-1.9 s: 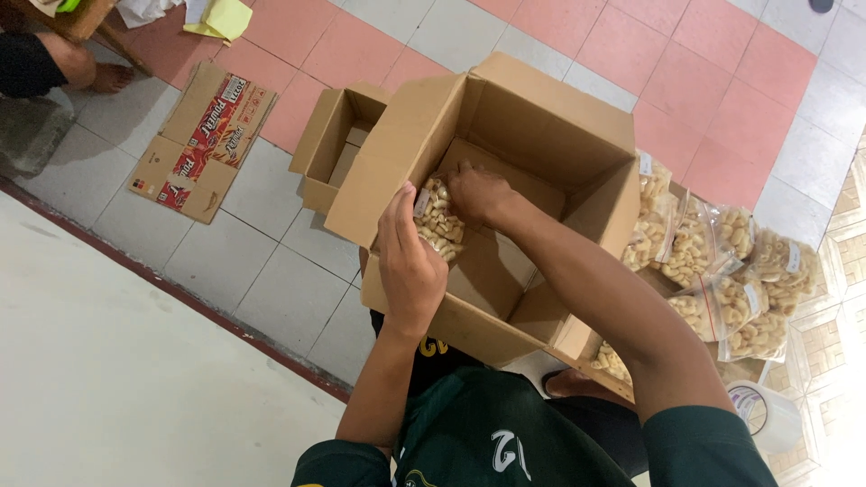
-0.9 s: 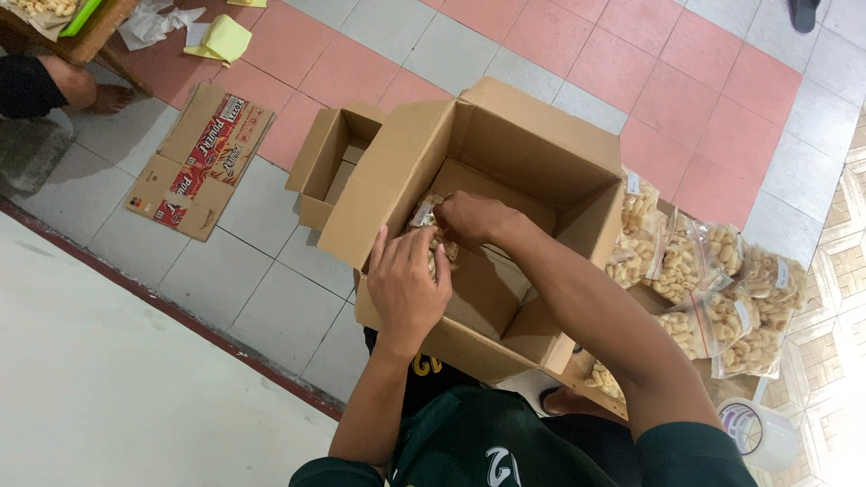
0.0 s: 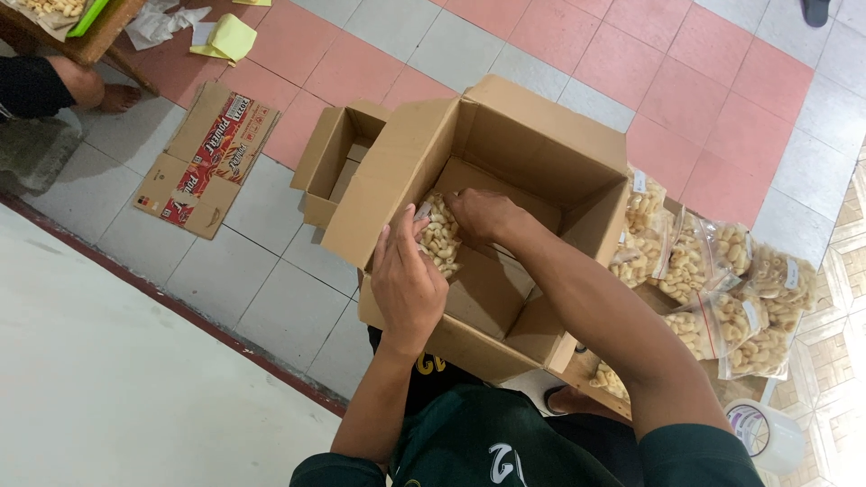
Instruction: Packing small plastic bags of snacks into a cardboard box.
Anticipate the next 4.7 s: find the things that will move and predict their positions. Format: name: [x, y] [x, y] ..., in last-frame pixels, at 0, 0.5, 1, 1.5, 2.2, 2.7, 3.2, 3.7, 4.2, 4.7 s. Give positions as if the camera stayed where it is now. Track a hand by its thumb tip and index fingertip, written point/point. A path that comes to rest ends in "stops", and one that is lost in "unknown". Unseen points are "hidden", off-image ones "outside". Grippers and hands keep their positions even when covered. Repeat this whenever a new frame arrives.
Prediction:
left hand: [412, 252]/[411, 207] [416, 248]/[417, 208] [413, 250]/[414, 209] [414, 253]/[415, 211] [418, 246]/[418, 208] [416, 248]/[420, 207] [399, 259]/[399, 209] [427, 253]/[411, 215] [492, 261]/[481, 231] [633, 349]/[636, 321]
right hand: [458, 239]/[455, 205] [452, 239]/[450, 211] [459, 206]/[460, 187] [474, 244]/[433, 203] [455, 228]/[427, 217] [453, 227]/[429, 216] [465, 222]/[442, 186] [588, 180]/[594, 154] [850, 331]/[864, 329] [603, 398]/[618, 350]

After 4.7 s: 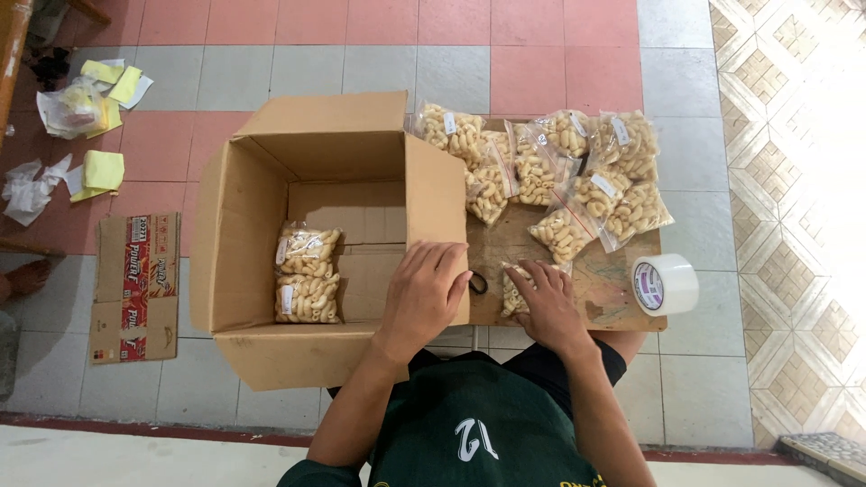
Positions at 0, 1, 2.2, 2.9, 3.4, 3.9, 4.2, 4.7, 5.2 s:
clear snack bag with white label: [525, 289] [525, 289] [525, 289] [525, 289] [527, 264] [493, 225] [457, 237] [419, 215] [447, 211]
left hand: [469, 272]/[465, 246] [468, 260]/[463, 237] [466, 273]/[461, 259] [466, 276]/[464, 257] [465, 278]/[462, 257] [453, 279]/[451, 239] [450, 280]/[433, 227] [395, 243]/[381, 209] [405, 252]/[363, 210]
right hand: [519, 319]/[508, 272] [517, 304]/[510, 256] [508, 287]/[521, 251] [509, 287]/[526, 248] [507, 284]/[527, 245] [469, 249]/[520, 202] [453, 262]/[474, 212] [502, 212]/[508, 188] [491, 210]/[494, 204]

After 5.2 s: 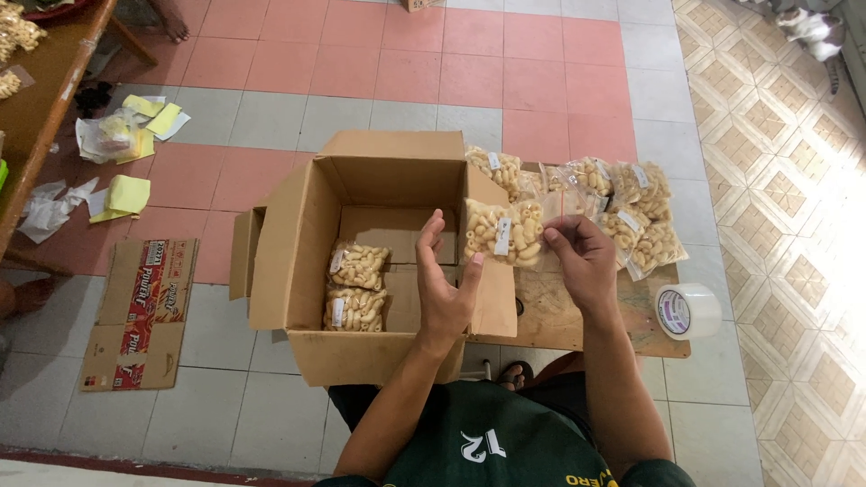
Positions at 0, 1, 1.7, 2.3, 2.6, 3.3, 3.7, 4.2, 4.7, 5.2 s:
clear snack bag with white label: [502, 231] [483, 269] [485, 269] [492, 293] [494, 294] [462, 283] [484, 275] [497, 248] [488, 246] [463, 209]
left hand: [481, 258]/[441, 221] [464, 264]/[457, 252] [459, 253]/[464, 255] [479, 268]/[484, 268] [470, 262]/[474, 265] [432, 245]/[428, 241] [452, 243]/[466, 234] [495, 270]/[470, 221] [491, 266]/[455, 219] [423, 276]/[406, 228]
right hand: [547, 230]/[549, 225] [504, 269]/[517, 229] [480, 310]/[508, 274] [467, 313]/[462, 274] [484, 317]/[472, 267] [450, 317]/[464, 247] [468, 303]/[501, 228] [491, 274]/[515, 215] [494, 262]/[507, 213] [468, 218]/[482, 180]

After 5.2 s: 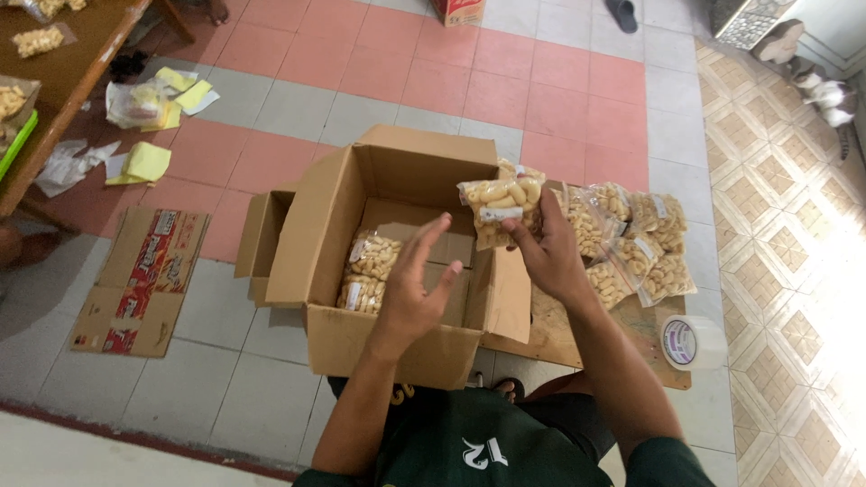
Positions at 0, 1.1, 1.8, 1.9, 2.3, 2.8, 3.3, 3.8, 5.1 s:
clear snack bag with white label: [501, 208] [382, 217] [380, 222] [379, 223] [378, 221] [379, 217] stops
left hand: [458, 265]/[446, 218] [379, 285]/[386, 264] [387, 288]/[391, 263] [386, 287]/[391, 263] [386, 286]/[392, 260] [388, 281]/[390, 261] [380, 276]/[389, 258] stops
right hand: [504, 218]/[521, 184] [382, 211]/[380, 198] [388, 241]/[384, 204] [393, 245]/[385, 205] [394, 243]/[384, 206] [389, 244]/[390, 225] [388, 253]/[391, 238] [390, 249]/[393, 236] [381, 243]/[399, 239]

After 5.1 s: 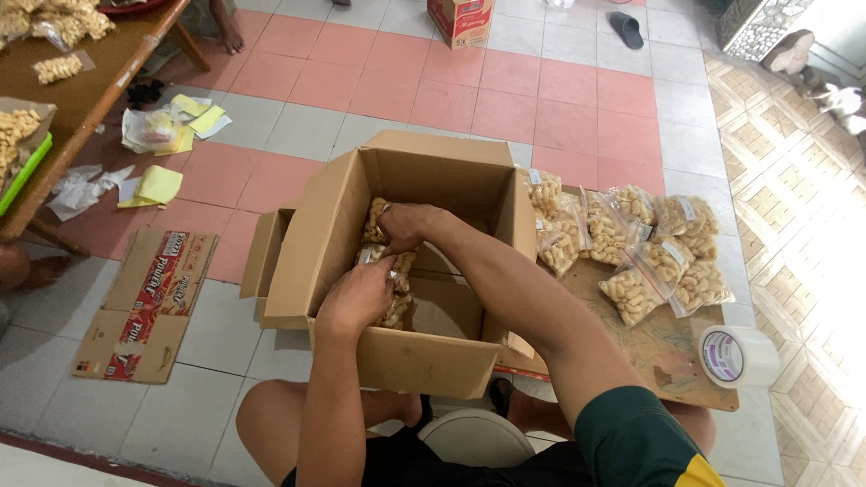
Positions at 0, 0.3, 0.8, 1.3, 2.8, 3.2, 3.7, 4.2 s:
clear snack bag with white label: [666, 258] [666, 258] [666, 258] [666, 258] [666, 258] [666, 258] [655, 268] [592, 291]
left hand: [387, 281]/[393, 265] [388, 282]/[393, 264] [393, 281]/[390, 271] [392, 286]/[392, 266] [556, 306]/[547, 298] [561, 305]/[548, 301] [571, 303]/[571, 287] [594, 284]/[605, 264]
right hand: [386, 254]/[405, 249] [374, 243]/[395, 232] [377, 231]/[386, 226] [393, 130]/[400, 133] [607, 291]/[649, 288] [605, 288]/[644, 288] [642, 284]/[675, 281] [607, 294]/[620, 289]

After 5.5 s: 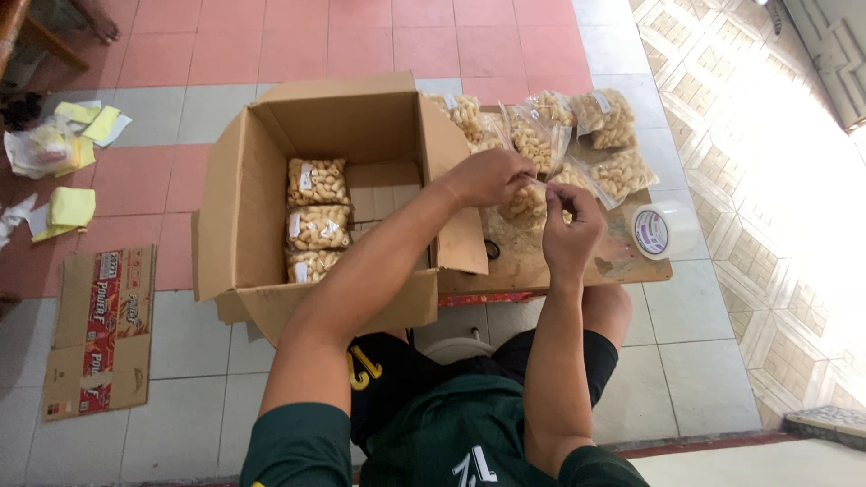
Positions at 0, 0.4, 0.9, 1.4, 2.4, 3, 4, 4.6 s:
left hand: [528, 184]/[528, 183] [536, 170]/[538, 174] [539, 152]/[535, 160] [548, 168]/[554, 166] [546, 182]/[541, 190] [545, 192]/[545, 185] [549, 193]/[536, 194] [544, 183]/[528, 182]
right hand: [550, 188]/[551, 186] [540, 194]/[547, 188] [559, 191]/[563, 189] [556, 190]/[556, 171] [531, 191]/[544, 166] [554, 189]/[561, 172] [573, 193]/[568, 188] [580, 193]/[579, 189]

